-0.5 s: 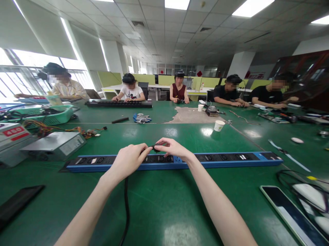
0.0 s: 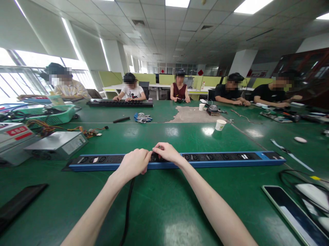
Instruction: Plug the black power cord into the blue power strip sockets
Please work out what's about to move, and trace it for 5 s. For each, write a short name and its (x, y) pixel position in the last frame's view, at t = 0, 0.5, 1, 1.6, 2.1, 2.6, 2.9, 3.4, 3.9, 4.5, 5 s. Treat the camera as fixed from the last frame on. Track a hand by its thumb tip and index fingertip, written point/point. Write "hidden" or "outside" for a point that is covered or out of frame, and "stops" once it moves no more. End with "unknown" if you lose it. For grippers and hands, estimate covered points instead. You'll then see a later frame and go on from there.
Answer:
black power cord with plug: (155, 155) (151, 158) (151, 159) (151, 161) (153, 155) (183, 155) (180, 158) (181, 158) (214, 148) (206, 156) (209, 153)
left hand: (152, 153)/(148, 165) (143, 157)/(142, 165) (141, 152)/(142, 155) (140, 152)/(141, 155) (141, 152)/(141, 155) (141, 152)/(142, 155) (141, 152)/(142, 154) (141, 152)/(142, 154) (142, 152)/(142, 154) (144, 152)/(145, 152) (172, 165)/(179, 156)
right hand: (153, 149)/(154, 152) (149, 152)/(150, 154) (149, 155)/(151, 156) (150, 157)/(151, 154) (151, 151)/(153, 148) (184, 153)/(186, 152) (180, 155)/(181, 154) (181, 153)/(182, 153) (214, 147)/(214, 144) (205, 155)/(206, 154) (209, 151)/(210, 151)

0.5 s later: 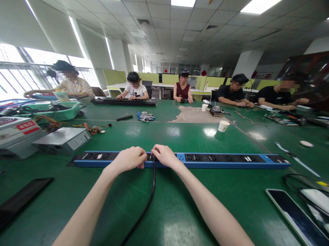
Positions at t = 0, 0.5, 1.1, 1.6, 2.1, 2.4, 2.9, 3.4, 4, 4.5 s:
black power cord with plug: (154, 156) (154, 157) (154, 159) (156, 153) (186, 155) (183, 157) (184, 157) (218, 148) (209, 156) (212, 153)
left hand: (147, 154)/(145, 162) (144, 150)/(145, 153) (143, 150)/(144, 153) (144, 150)/(144, 153) (144, 150)/(145, 153) (144, 150)/(145, 152) (144, 150)/(145, 152) (145, 150)/(145, 152) (147, 150)/(148, 150) (175, 164)/(182, 155)
right hand: (153, 150)/(153, 152) (152, 153)/(154, 154) (154, 155)/(154, 152) (155, 149)/(157, 147) (187, 153)/(189, 151) (183, 154)/(184, 153) (184, 153)/(185, 152) (218, 147)/(218, 145) (208, 155)/(209, 154) (212, 151)/(213, 151)

